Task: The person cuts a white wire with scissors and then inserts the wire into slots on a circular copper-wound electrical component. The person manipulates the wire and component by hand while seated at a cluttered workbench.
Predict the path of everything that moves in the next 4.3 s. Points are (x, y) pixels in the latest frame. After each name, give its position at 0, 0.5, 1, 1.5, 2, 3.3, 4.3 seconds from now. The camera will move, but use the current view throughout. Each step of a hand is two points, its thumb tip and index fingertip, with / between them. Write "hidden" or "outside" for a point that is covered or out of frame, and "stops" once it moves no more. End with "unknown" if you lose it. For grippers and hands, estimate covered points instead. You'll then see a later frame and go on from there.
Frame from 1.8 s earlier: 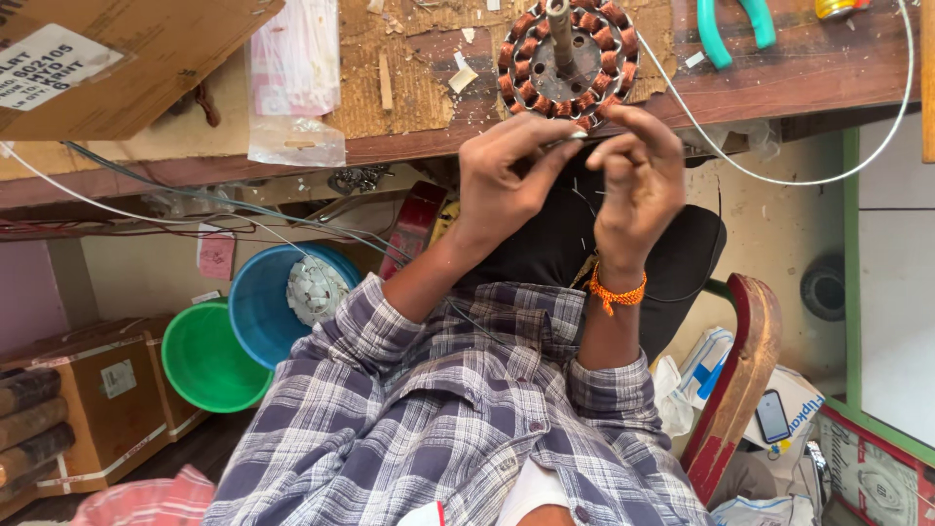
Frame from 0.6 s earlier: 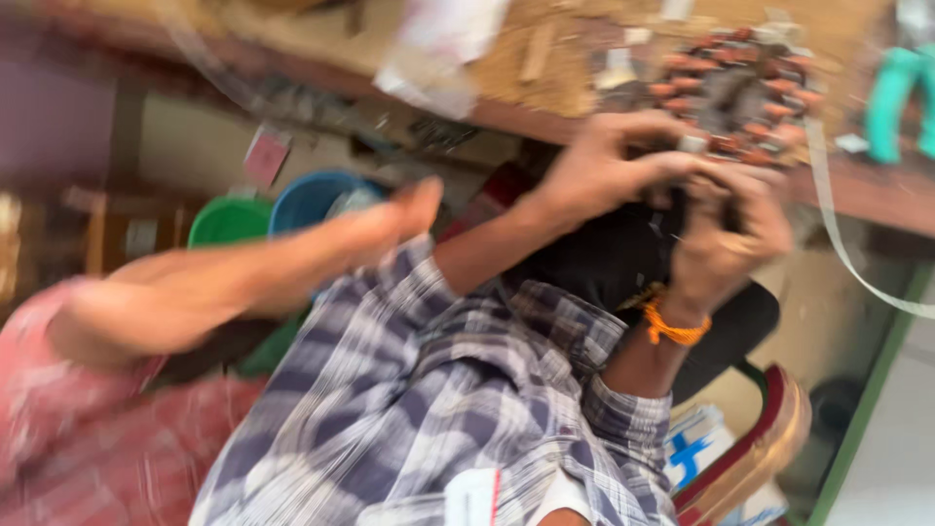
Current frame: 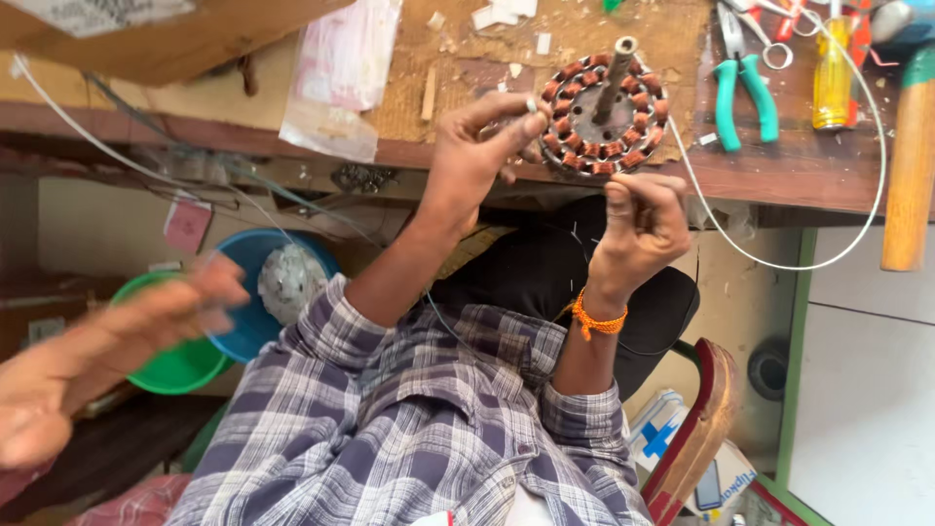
short white wire sleeve piece: (532, 105) (552, 121) (558, 130) (559, 122) (590, 94) (586, 113) (568, 140)
short white wire sleeve piece: (530, 102) (548, 117) (554, 125) hidden hidden hidden (559, 130)
left hand: (540, 122)/(546, 110) (554, 131)/(560, 127) (562, 138)/(567, 134) (565, 135)/(570, 132) (593, 112)/(602, 101) (588, 132)/(593, 85) (569, 139)/(575, 134)
right hand: (613, 177)/(623, 179) (592, 169)/(603, 169) (584, 177)/(595, 179) (615, 172)/(613, 180) (643, 152)/(641, 157) (636, 156)/(639, 162) (599, 173)/(607, 175)

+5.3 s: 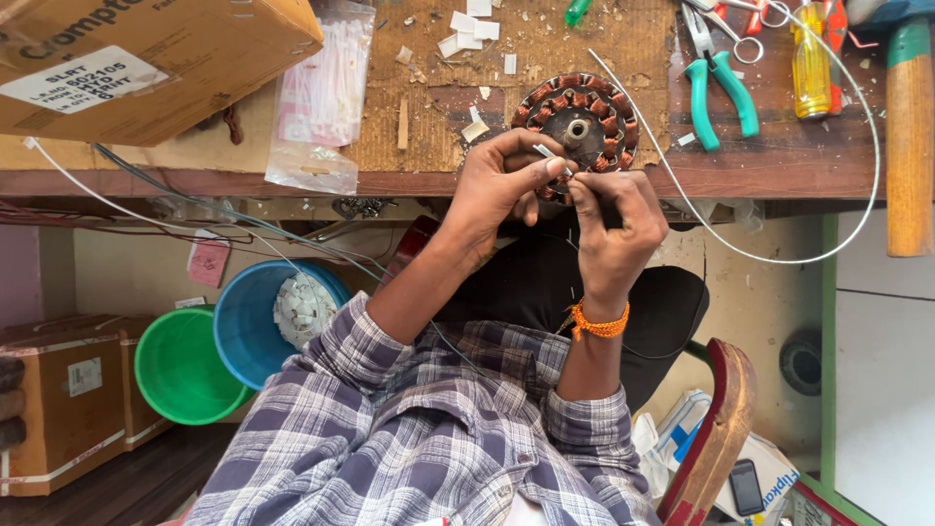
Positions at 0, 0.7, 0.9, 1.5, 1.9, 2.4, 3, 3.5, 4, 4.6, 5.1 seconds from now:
circular copper-wound stator with metal shaft: (576, 134) (577, 135) (579, 134) (577, 133) (577, 136) (577, 138) (573, 125) (583, 117) (585, 113) (581, 129) (584, 130)
short white wire sleeve piece: (554, 159) (554, 163) (555, 164) (559, 175) (570, 183) (579, 178) (579, 160) hidden hidden (614, 197) (638, 163)
short white wire sleeve piece: (542, 150) (542, 157) (543, 158) (546, 172) (557, 178) (536, 152) (558, 139) hidden hidden hidden hidden
left hand: (557, 163)/(558, 152) (556, 169)/(557, 156) (560, 170)/(560, 159) (565, 179)/(568, 170) (571, 187)/(576, 179) (546, 166)/(554, 161) (564, 161)/(563, 139) (585, 164)/(598, 146) (592, 160)/(615, 138) (595, 178)/(600, 171) (590, 181)/(616, 174)
right hand: (571, 178)/(587, 175) (575, 186)/(592, 182) (577, 184)/(591, 180) (577, 187)/(593, 181) (580, 189)/(596, 182) (589, 181)/(604, 183) (587, 165)/(602, 159) (596, 158)/(608, 149) (608, 156)/(611, 149) (627, 192)/(633, 182) (612, 189)/(629, 187)

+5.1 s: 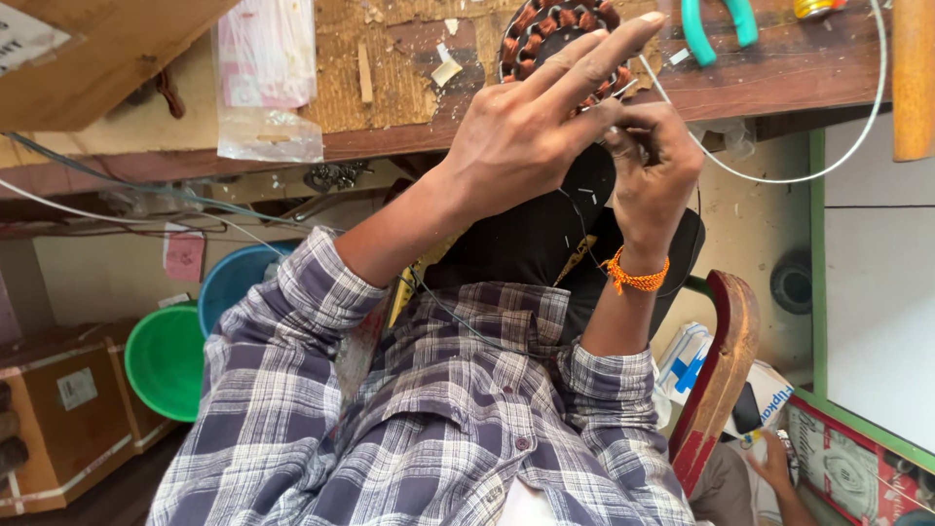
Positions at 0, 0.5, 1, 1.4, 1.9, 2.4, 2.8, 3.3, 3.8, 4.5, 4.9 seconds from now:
short white wire sleeve piece: (625, 88) (629, 93) (615, 113) (612, 116) (610, 117) hidden hidden hidden hidden hidden hidden
short white wire sleeve piece: hidden hidden hidden hidden (496, 28) (502, 82) (525, 79) (553, 76) (554, 81) (553, 84) (539, 71)
left hand: (576, 113)/(603, 101) (578, 122)/(598, 110) (552, 110)/(580, 100) (562, 69)/(571, 57) (506, 43)/(517, 24) (502, 91)/(511, 81) (567, 110)/(568, 92) (552, 92)/(563, 75) (551, 93)/(559, 87) (549, 97)/(552, 85) (538, 84)/(549, 68)
right hand: (599, 120)/(616, 117) (602, 126)/(622, 124) (676, 87)/(659, 88) (631, 95)/(631, 91) (626, 105)/(621, 99) (587, 103)/(597, 70) (584, 101)/(597, 72) (577, 84)/(584, 58) (632, 77)/(629, 80) (632, 95)/(633, 93) (627, 96)/(636, 85)

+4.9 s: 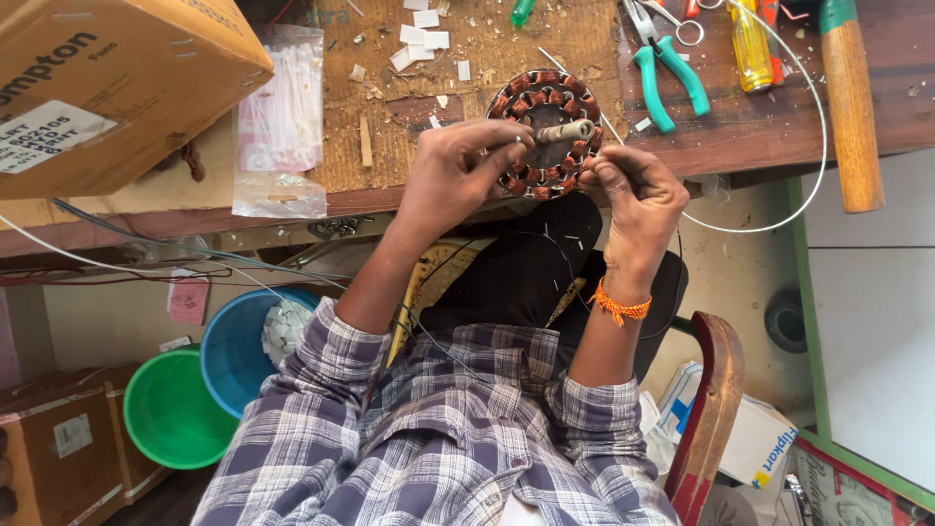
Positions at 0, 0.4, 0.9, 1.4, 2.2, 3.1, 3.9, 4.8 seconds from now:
short white wire sleeve piece: (520, 139) (524, 146) (530, 155) (522, 153) (510, 145) (500, 113) (505, 138) (506, 137)
left hand: (519, 150)/(528, 137) (537, 196)/(545, 179) (528, 162)/(533, 143) (532, 165)/(528, 148) (521, 158)/(515, 145) (505, 124)/(489, 70) (506, 144)/(451, 80) (503, 139)/(450, 82)
right hand: (600, 159)/(608, 148) (616, 155)/(614, 157) (581, 142)/(589, 143) (554, 156)/(562, 148) (535, 178)/(542, 162) (564, 159)/(568, 151) (543, 173)/(550, 170) (539, 168)/(547, 169)

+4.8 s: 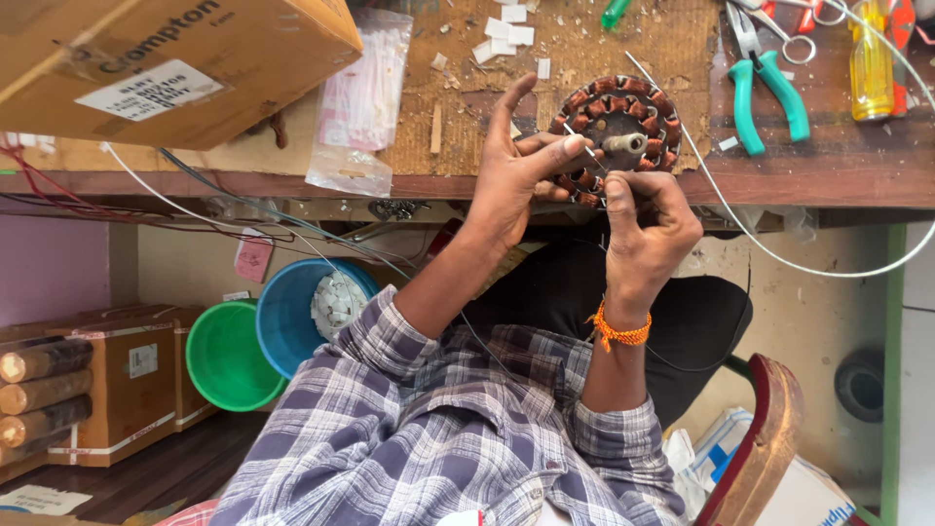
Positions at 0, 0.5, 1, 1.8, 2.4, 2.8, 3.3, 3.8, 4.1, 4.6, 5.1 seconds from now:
short white wire sleeve piece: (579, 142) (580, 140) (583, 144) (589, 153) (589, 162) (592, 163) (590, 168) (589, 167) (591, 170) (610, 176) (625, 182)
left hand: (575, 143)/(530, 80) (576, 143)/(533, 79) (577, 144)/(533, 79) (589, 166)/(545, 89) (594, 173)/(552, 96) (596, 174)/(550, 94) (596, 175)/(547, 95) (598, 176)/(547, 95) (598, 176)/(549, 98) (595, 180)/(581, 139) (615, 188)/(617, 183)

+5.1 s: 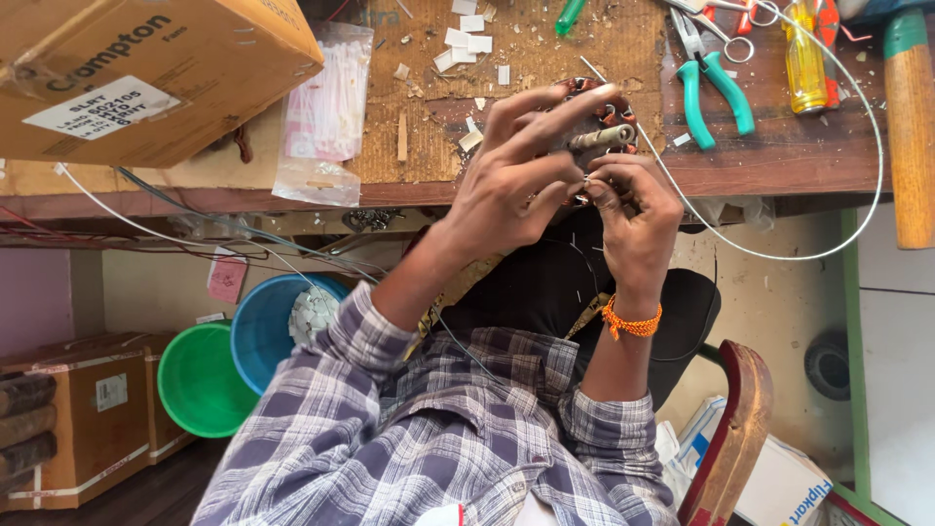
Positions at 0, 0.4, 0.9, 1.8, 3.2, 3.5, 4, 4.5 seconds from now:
left hand: (577, 186)/(578, 182) (599, 173)/(618, 160) (607, 163)/(631, 143) (617, 167)/(648, 129) (588, 155)/(561, 123) (576, 159)/(562, 144) (541, 158)/(541, 156) (560, 192)/(556, 185)
right hand: (583, 180)/(596, 172) (592, 175)/(608, 159) (596, 166)/(613, 159) (611, 177)/(627, 169) (614, 171)/(606, 153) (604, 181)/(599, 161) (623, 190)/(615, 170) (636, 169)/(617, 158)

